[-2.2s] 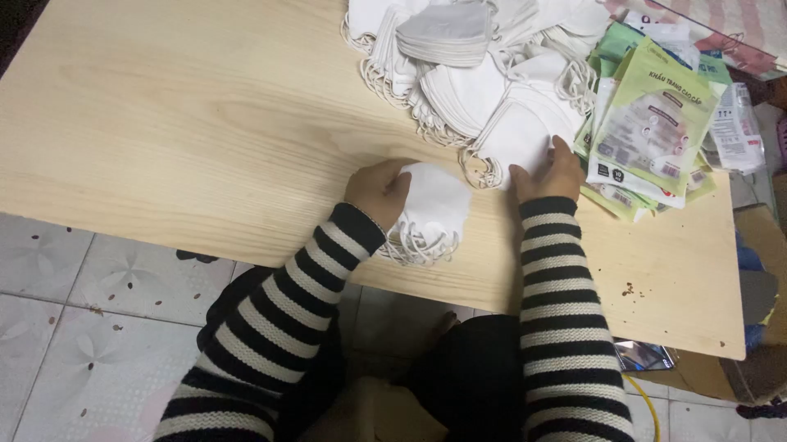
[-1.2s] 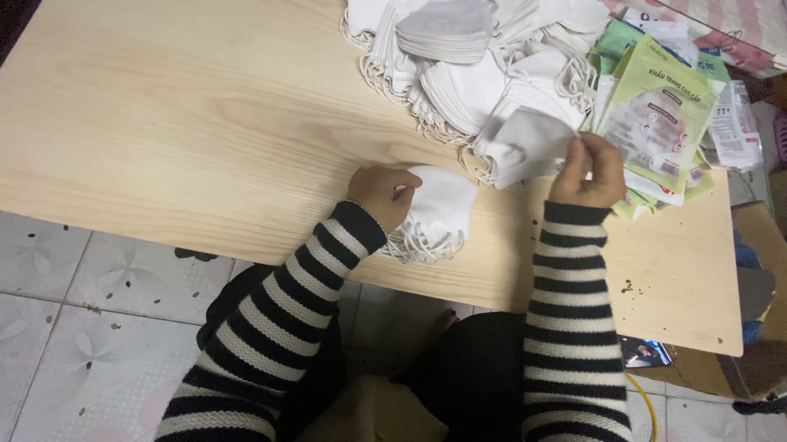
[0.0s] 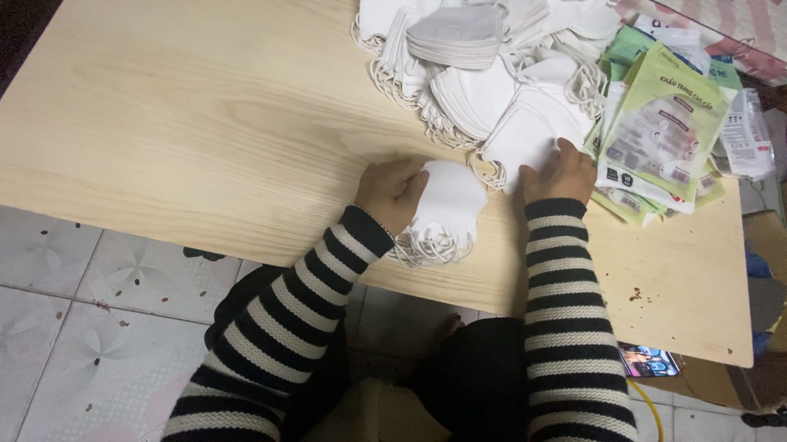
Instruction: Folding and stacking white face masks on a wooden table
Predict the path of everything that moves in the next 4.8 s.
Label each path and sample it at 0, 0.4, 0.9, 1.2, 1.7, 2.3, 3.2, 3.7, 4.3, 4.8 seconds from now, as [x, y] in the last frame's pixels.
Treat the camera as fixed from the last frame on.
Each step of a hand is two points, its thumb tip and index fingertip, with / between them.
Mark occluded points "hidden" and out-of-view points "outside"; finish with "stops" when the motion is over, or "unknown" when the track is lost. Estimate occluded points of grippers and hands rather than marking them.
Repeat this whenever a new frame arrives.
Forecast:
stack of white face masks: [445, 209] [445, 209] [443, 210] [425, 231] [436, 220] [448, 208] [432, 142] [439, 177] [429, 169] [442, 199]
white face mask: [529, 138] [530, 141] [528, 149] [474, 191] [460, 190] hidden hidden hidden hidden hidden
white face mask: hidden hidden hidden hidden hidden hidden [514, 147] [508, 147] [534, 165] [449, 205]
left hand: [427, 172]/[419, 190] [422, 174]/[422, 177] [419, 175]/[432, 172] [422, 154]/[434, 176] [428, 159]/[427, 163] [429, 167]/[428, 170] [404, 133]/[400, 127] [417, 153]/[422, 152] [411, 151]/[417, 149] [434, 168]/[440, 163]
right hand: [524, 167]/[561, 141] [529, 170]/[567, 147] [568, 148]/[585, 143] [504, 175]/[513, 162] [499, 172]/[504, 164] [485, 174]/[489, 172] [514, 159]/[552, 123] [507, 161]/[542, 120] [563, 147]/[557, 148] [451, 174]/[456, 170]

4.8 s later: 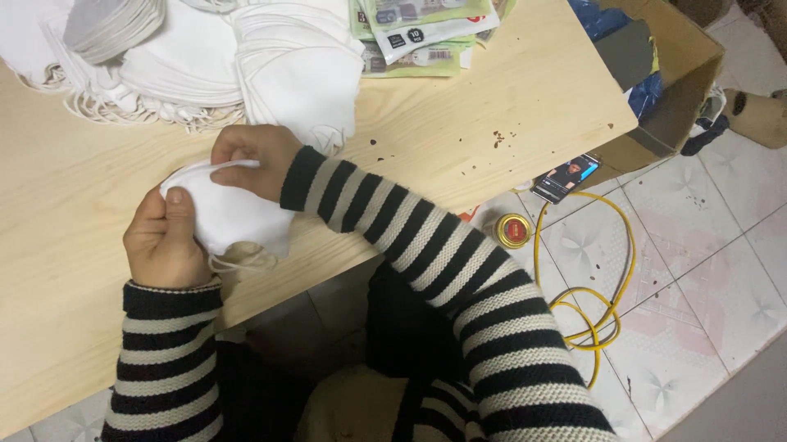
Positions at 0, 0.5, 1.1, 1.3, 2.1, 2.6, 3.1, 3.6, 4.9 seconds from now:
stack of white face masks: [228, 206] [238, 198] [201, 188] [190, 194] [233, 198] [235, 199] [237, 200] [235, 201] [241, 203]
white face mask: [301, 96] [288, 100] [259, 110] [238, 190] hidden hidden hidden hidden hidden
white face mask: hidden hidden hidden hidden [268, 96] [282, 99] [284, 103] [283, 107] hidden
left hand: [179, 189]/[193, 174] [180, 182]/[190, 171] [148, 186]/[165, 178] [142, 183]/[158, 175] [186, 189]/[190, 175] [186, 189]/[192, 178] [191, 193]/[191, 176] [190, 193]/[188, 176] [205, 199]/[189, 169]
right hand: [213, 177]/[219, 167] [299, 97]/[311, 32] [275, 80]/[273, 76] [228, 149]/[230, 146] [269, 94]/[272, 88] [310, 94]/[307, 61] [304, 100]/[310, 79] [305, 103]/[313, 94] [283, 108]/[288, 79]

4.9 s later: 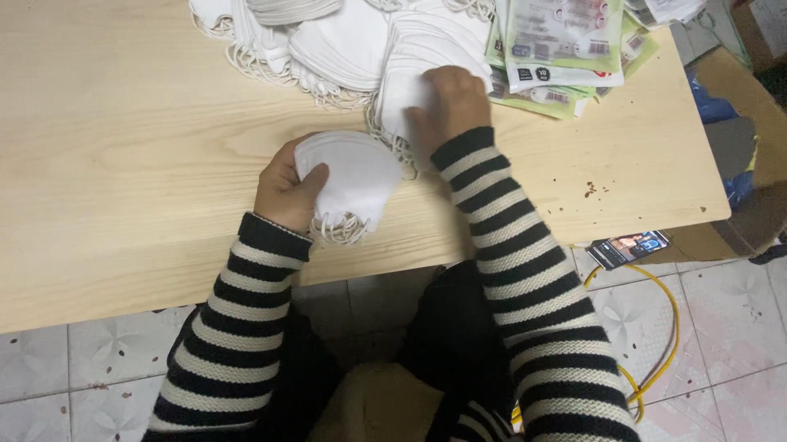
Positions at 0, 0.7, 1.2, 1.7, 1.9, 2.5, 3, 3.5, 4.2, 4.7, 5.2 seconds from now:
white face mask: [409, 101] [407, 114] [371, 182] hidden hidden hidden hidden hidden hidden hidden hidden
white face mask: hidden hidden [423, 92] [423, 92] [416, 104] [405, 100] [356, 177] hidden hidden hidden hidden
white face mask: hidden hidden hidden hidden hidden hidden [422, 94] [412, 100] [413, 98] [365, 175] hidden
left hand: [324, 167]/[320, 136] [319, 166]/[319, 139] [311, 156]/[315, 137] [324, 165]/[321, 137] [330, 169]/[330, 141] [322, 167]/[326, 141] [310, 150]/[321, 139] [332, 170]/[334, 143] [326, 168]/[328, 141] [321, 152]/[327, 142] [329, 166]/[330, 140]
right hand: [409, 107]/[424, 83] [435, 87]/[432, 94] [369, 152]/[373, 135] [389, 116]/[390, 108] [431, 110]/[446, 79] [437, 79]/[447, 84] [365, 157]/[375, 148] [433, 105]/[448, 73] [449, 70]/[457, 73] [378, 148]/[383, 139] [427, 110]/[440, 78]

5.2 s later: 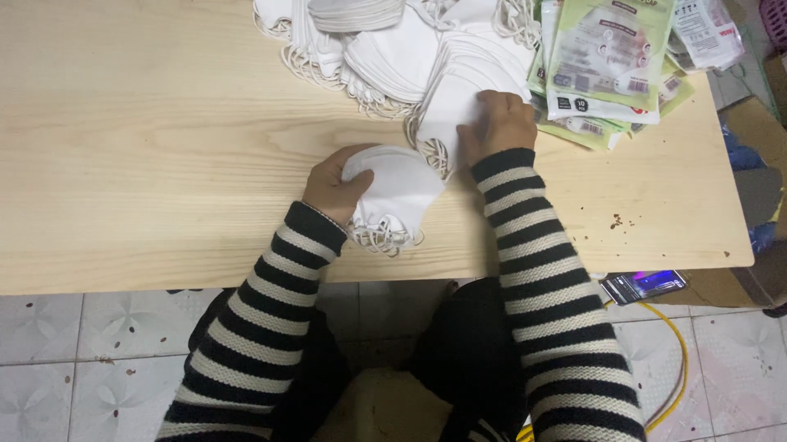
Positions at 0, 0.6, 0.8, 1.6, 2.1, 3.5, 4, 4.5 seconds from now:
stack of white face masks: [393, 189] [393, 190] [372, 198] [389, 188] [391, 189] [356, 149] stops
white face mask: [453, 115] [452, 111] [416, 173] hidden hidden hidden hidden hidden
white face mask: hidden hidden [473, 102] [451, 118] [449, 121] hidden hidden hidden
left hand: [369, 170]/[373, 146] [370, 171]/[373, 145] [367, 163]/[366, 143] [372, 170]/[366, 149] [373, 173]/[369, 154] [299, 118]/[330, 132] [306, 118]/[339, 123] [313, 123]/[342, 120]
right hand: [466, 128]/[482, 99] [468, 118]/[479, 110] [426, 178]/[427, 137] [467, 130]/[493, 101] [481, 125]/[478, 127] [371, 182]/[382, 144] [362, 201]/[376, 144] [373, 204]/[387, 155]

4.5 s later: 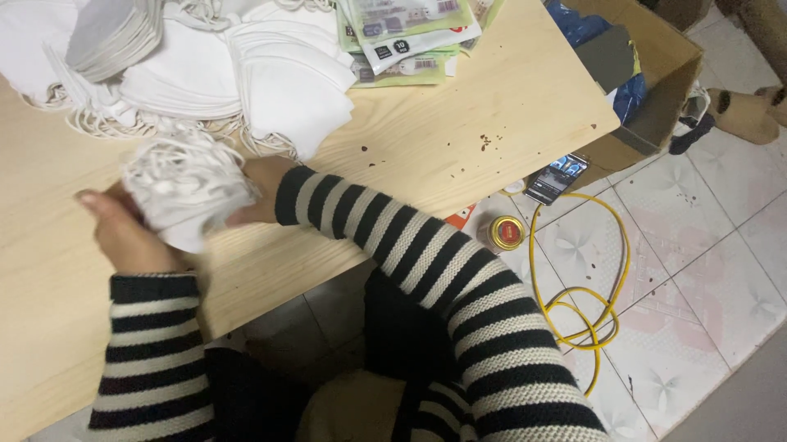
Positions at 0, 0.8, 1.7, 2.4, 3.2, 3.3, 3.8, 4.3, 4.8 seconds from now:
stack of white face masks: [184, 190] [196, 188] [195, 204] [174, 202] [198, 244] [202, 242] [216, 240] [226, 236] [233, 233]
left hand: [81, 197]/[145, 172] [111, 188]/[161, 183] [171, 202]/[147, 184] [94, 200]/[113, 162] [74, 221]/[139, 198] [83, 217]/[146, 196] [120, 206]/[175, 189] [147, 188]/[195, 175] [174, 176]/[219, 167]
right hand: [238, 234]/[233, 179] [230, 217]/[239, 194] [237, 158]/[209, 124] [195, 216]/[188, 187] [219, 245]/[198, 219] [221, 245]/[199, 219] [229, 241]/[206, 218] [220, 228]/[196, 219] [228, 232]/[197, 200]

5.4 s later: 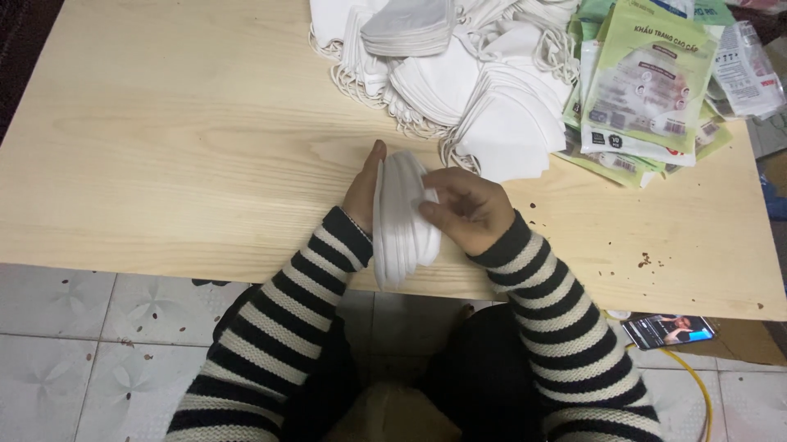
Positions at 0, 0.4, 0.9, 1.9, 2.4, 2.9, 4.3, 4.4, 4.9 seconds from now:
stack of white face masks: [403, 216] [404, 215] [402, 214] [402, 213] [402, 213] [402, 212] [407, 209] [406, 206] [410, 167]
left hand: [386, 146]/[418, 159] [385, 140]/[418, 155] [386, 135]/[419, 157] [386, 137]/[416, 159] [381, 134]/[421, 150] [390, 137]/[411, 147] [380, 140]/[402, 149] [380, 142]/[400, 149] [377, 137]/[371, 120]
right hand: [422, 208]/[421, 177] [413, 221]/[416, 182] [418, 213]/[412, 190] [409, 227]/[411, 195] [409, 222]/[410, 183] [409, 227]/[408, 190] [415, 210]/[414, 171] [413, 209]/[418, 167] [432, 171]/[449, 132]

